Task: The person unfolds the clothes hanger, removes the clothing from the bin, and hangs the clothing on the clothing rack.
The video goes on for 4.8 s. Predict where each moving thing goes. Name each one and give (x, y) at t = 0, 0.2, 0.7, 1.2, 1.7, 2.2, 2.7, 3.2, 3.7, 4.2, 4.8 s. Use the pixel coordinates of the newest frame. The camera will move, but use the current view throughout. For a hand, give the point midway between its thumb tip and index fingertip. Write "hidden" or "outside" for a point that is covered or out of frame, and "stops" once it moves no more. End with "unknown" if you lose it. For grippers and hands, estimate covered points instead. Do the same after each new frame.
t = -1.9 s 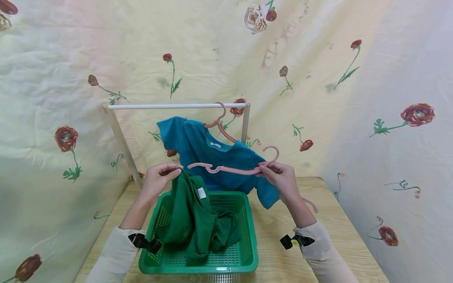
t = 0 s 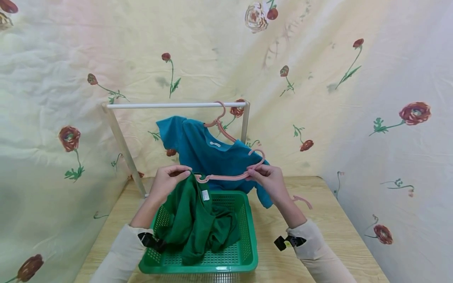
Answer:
pink folding hanger: (250, 172) (248, 173) (243, 175) (239, 177) (244, 173) (247, 170) (246, 170) (242, 173) (239, 175) stops
left hand: (197, 170) (198, 170) (206, 171) (213, 173) (202, 171) (199, 173) (203, 174) (210, 175) (218, 176) (219, 181) (220, 184)
right hand: (256, 169) (254, 171) (248, 174) (244, 174) (250, 170) (253, 168) (251, 168) (248, 171) (244, 173) stops

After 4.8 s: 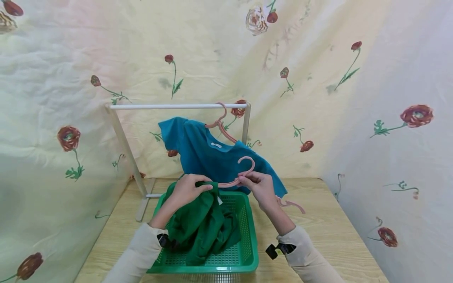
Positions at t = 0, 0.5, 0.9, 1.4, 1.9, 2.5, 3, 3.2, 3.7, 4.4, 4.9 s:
green T-shirt: (204, 224) (205, 224) (204, 222) (208, 223) (207, 221) (207, 217) (206, 216) (204, 216) (200, 215) (190, 211) (188, 211)
pink folding hanger: (241, 178) (241, 177) (246, 179) (235, 182) (236, 179) (234, 174) (232, 172) (229, 171) (221, 166) (200, 156) (198, 155)
left hand: (220, 185) (224, 183) (221, 179) (231, 180) (232, 182) (235, 176) (232, 176) (232, 176) (224, 169) (203, 158) (202, 158)
right hand: (246, 176) (246, 176) (249, 177) (241, 180) (241, 177) (238, 174) (237, 171) (234, 172) (238, 168) (222, 204) (219, 219)

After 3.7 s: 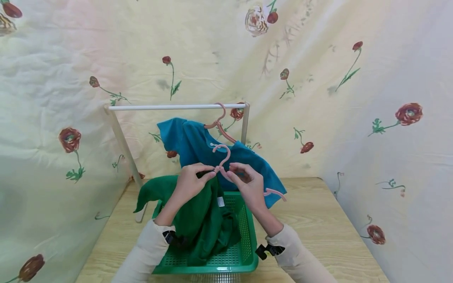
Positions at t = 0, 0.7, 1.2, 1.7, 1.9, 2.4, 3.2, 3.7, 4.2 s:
green T-shirt: (198, 217) (187, 213) (186, 213) (184, 210) (184, 210) (185, 208) (196, 209) (199, 211) (201, 211)
pink folding hanger: (219, 168) (198, 157) (197, 157) (189, 154) (185, 154) (175, 157) (173, 160) (185, 168) (198, 166)
left hand: (222, 171) (202, 160) (200, 160) (193, 158) (188, 157) (179, 159) (177, 163) (188, 170) (202, 170)
right hand: (236, 170) (221, 206) (218, 221) (226, 227) (232, 225) (243, 208) (262, 187) (259, 177) (238, 179)

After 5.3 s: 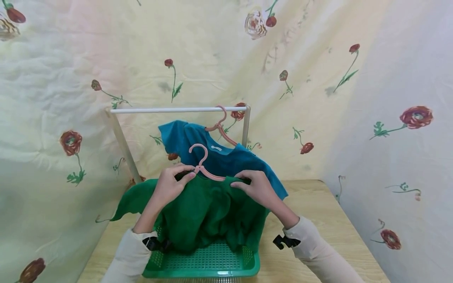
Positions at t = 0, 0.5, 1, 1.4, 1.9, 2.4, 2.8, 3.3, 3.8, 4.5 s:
green T-shirt: (203, 211) (207, 213) (210, 214) (209, 214) (210, 213) (210, 213) (209, 214) (210, 212) (212, 194) hidden
pink folding hanger: (200, 167) (203, 165) (209, 162) (209, 163) (209, 163) (209, 163) (210, 164) (211, 161) (213, 136) hidden
left hand: (202, 171) (198, 172) (187, 171) (182, 171) (155, 151) (117, 139) (124, 141) (131, 143) (130, 144) unknown
right hand: (239, 182) (243, 180) (248, 179) (248, 179) (248, 179) (249, 179) (249, 179) (250, 177) (254, 154) unknown

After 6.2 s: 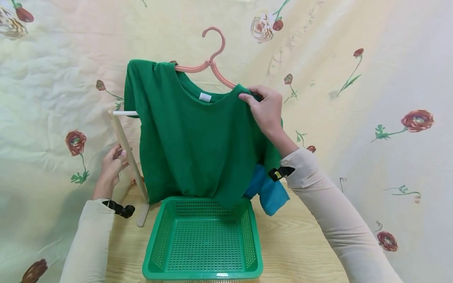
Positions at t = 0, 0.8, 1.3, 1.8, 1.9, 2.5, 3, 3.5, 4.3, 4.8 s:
green T-shirt: (200, 142) (191, 165) (191, 172) (192, 175) (193, 175) (200, 177) (199, 179) (195, 178) stops
pink folding hanger: (210, 62) (185, 99) (184, 112) (188, 118) (190, 119) (197, 121) (194, 124) (190, 124) (187, 126) (187, 126)
right hand: (248, 90) (226, 120) (222, 130) (224, 135) (226, 135) (231, 137) (228, 141) (222, 142) (218, 146) (217, 147)

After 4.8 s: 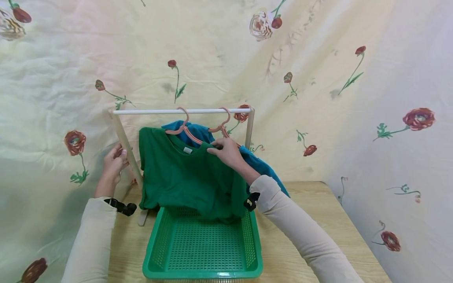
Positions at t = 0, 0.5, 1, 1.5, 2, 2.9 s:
right hand: (215, 147) (216, 147) (217, 146) (221, 143) (225, 142) unknown

